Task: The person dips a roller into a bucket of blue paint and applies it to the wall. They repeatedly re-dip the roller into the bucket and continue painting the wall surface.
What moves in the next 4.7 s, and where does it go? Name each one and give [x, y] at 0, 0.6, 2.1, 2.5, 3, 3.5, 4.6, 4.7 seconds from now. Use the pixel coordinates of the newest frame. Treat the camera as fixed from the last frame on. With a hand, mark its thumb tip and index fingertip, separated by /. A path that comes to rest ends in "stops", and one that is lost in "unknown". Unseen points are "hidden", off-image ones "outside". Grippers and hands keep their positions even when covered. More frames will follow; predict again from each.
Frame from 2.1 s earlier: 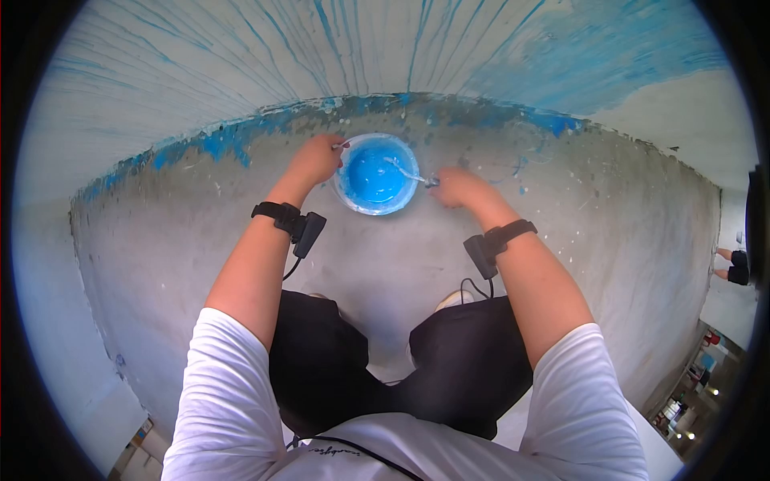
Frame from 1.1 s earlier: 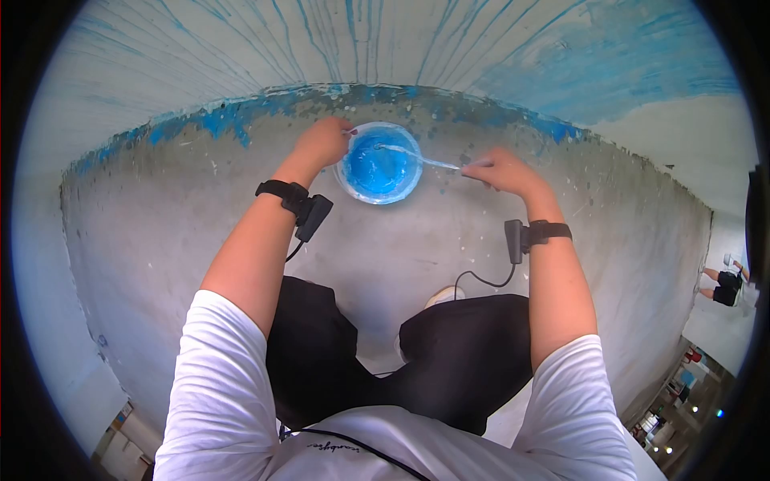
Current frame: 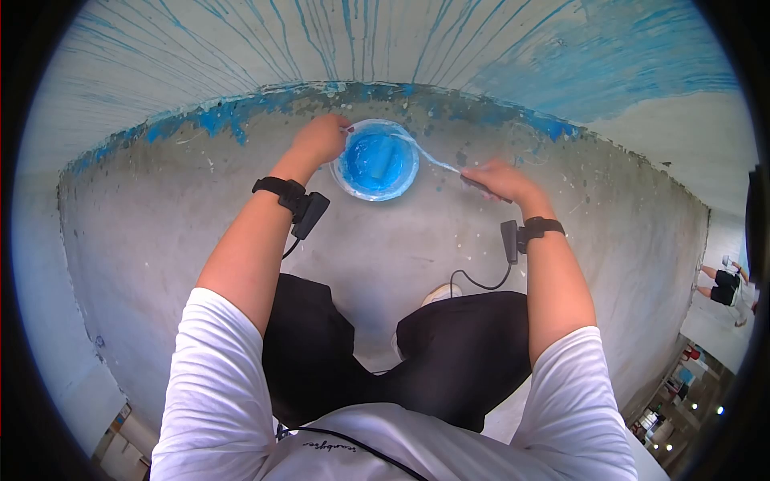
paint roller with grey handle: [428, 158] [426, 175] [428, 172] [428, 174] [444, 147] [598, 31] [611, 40] [587, 54]
right hand: [462, 171]/[474, 189] [461, 180]/[461, 206] [461, 182]/[458, 203] [460, 182]/[460, 201] [484, 168]/[487, 188] [583, 86]/[557, 95] [595, 86]/[569, 95] [570, 97]/[548, 107]

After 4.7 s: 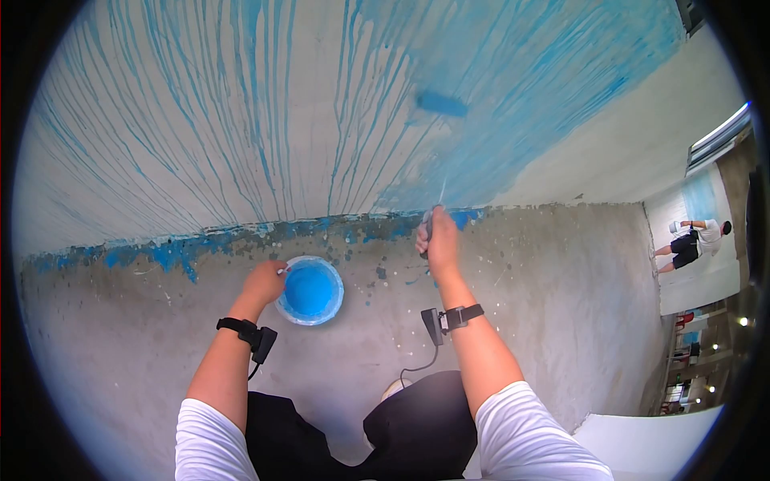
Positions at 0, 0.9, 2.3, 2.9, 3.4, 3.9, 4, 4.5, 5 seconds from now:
paint roller with grey handle: [451, 164] [459, 167] [465, 169] [440, 190] [515, 155] [465, 177] [482, 171] [466, 175] [472, 170]
right hand: [443, 206]/[428, 219] [451, 206]/[436, 220] [450, 206]/[438, 221] [434, 224]/[427, 240] [496, 187]/[475, 201] [452, 204]/[432, 218] [471, 196]/[450, 211] [455, 206]/[437, 221] [459, 203]/[442, 218]

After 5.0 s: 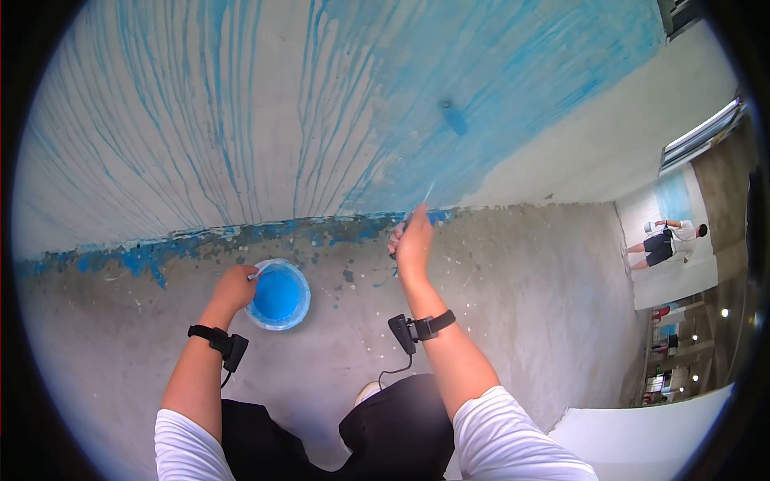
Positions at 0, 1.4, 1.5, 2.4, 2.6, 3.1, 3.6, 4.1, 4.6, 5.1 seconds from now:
paint roller with grey handle: [438, 171] [459, 76] [452, 80] [427, 108] [422, 109] [408, 211] [390, 177] [324, 286] [297, 293] [296, 292]
right hand: [424, 204]/[407, 220] [436, 128]/[429, 139] [432, 132]/[425, 143] [408, 159]/[407, 159] [403, 159]/[402, 162] [410, 245]/[417, 243] [388, 216]/[394, 213] [358, 291]/[373, 294] [327, 296]/[340, 295] [321, 298]/[332, 294]

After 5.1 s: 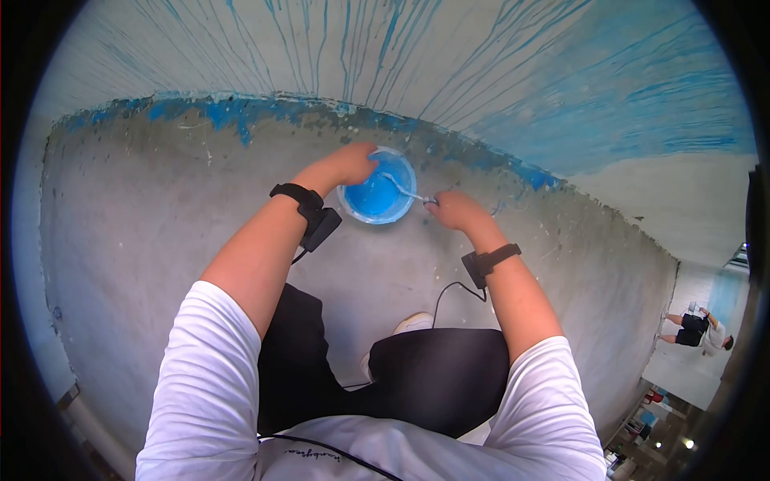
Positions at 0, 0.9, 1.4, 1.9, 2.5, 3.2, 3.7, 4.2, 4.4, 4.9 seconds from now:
paint roller with grey handle: [402, 190] [405, 187] [421, 199] [422, 203] [423, 202] [425, 207] [425, 207] [423, 203] [430, 193] [551, 126]
left hand: [374, 162]/[373, 150] [377, 166]/[374, 151] [379, 164]/[374, 151] [375, 164]/[374, 152] [366, 167]/[375, 152] [362, 171]/[374, 152] [362, 172]/[374, 154] [363, 168]/[376, 157] stops
right hand: [428, 206]/[438, 208] [441, 204]/[447, 202] [455, 216]/[461, 228] [456, 214]/[448, 234] [460, 215]/[450, 231] [459, 219]/[453, 238] [459, 218]/[453, 241] [458, 217]/[452, 237] [466, 213]/[466, 231] [543, 165]/[541, 178]

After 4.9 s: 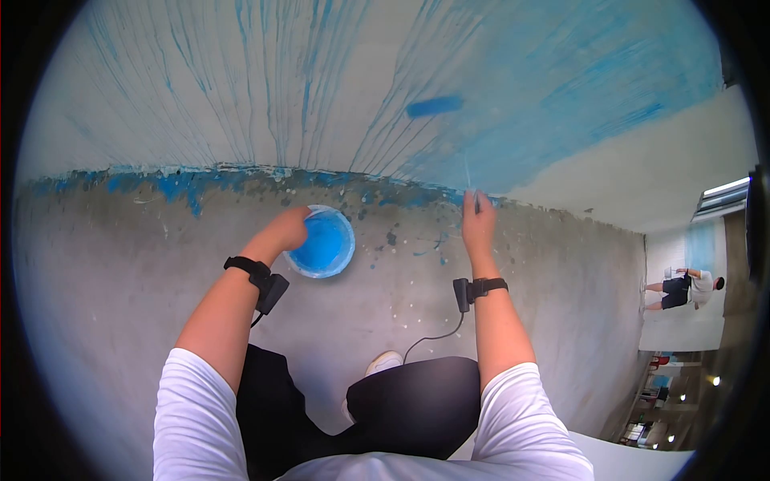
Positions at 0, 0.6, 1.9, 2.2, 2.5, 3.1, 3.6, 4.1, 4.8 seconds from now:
paint roller with grey handle: [466, 154] [438, 157] [472, 131] [443, 176] [448, 181] [459, 186] [489, 158] [494, 152] [463, 186]
right hand: [464, 192]/[466, 205] [425, 191]/[419, 203] [451, 170]/[441, 179] [436, 208]/[432, 216] [446, 214]/[445, 223] [454, 216]/[453, 225] [473, 187]/[463, 200] [475, 181]/[462, 192] [456, 215]/[452, 229]

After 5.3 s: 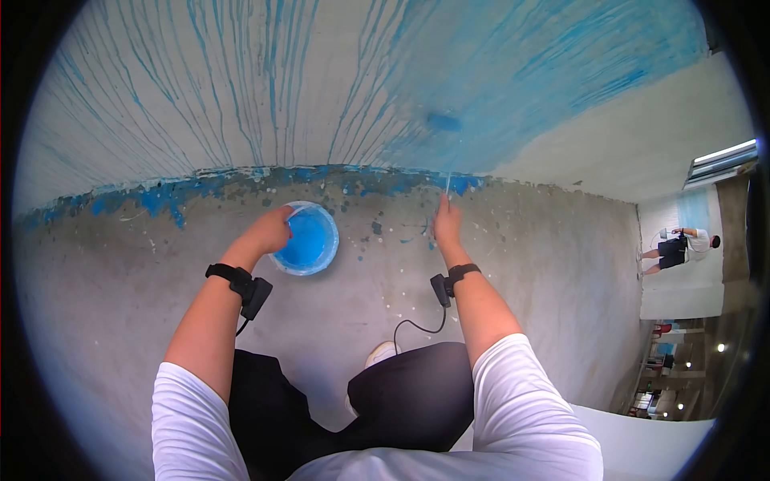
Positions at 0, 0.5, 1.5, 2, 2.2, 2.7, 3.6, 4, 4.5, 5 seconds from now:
paint roller with grey handle: [450, 167] [467, 167] [456, 170] [461, 170] [469, 148] [459, 142] [428, 155] [428, 175] [447, 180] [406, 148]
right hand: [443, 194]/[437, 210] [456, 194]/[451, 210] [446, 197]/[443, 208] [455, 199]/[456, 207] [459, 180]/[455, 185] [451, 173]/[451, 175] [418, 187]/[418, 200] [426, 203]/[431, 212] [447, 206]/[454, 217] [418, 180]/[431, 180]

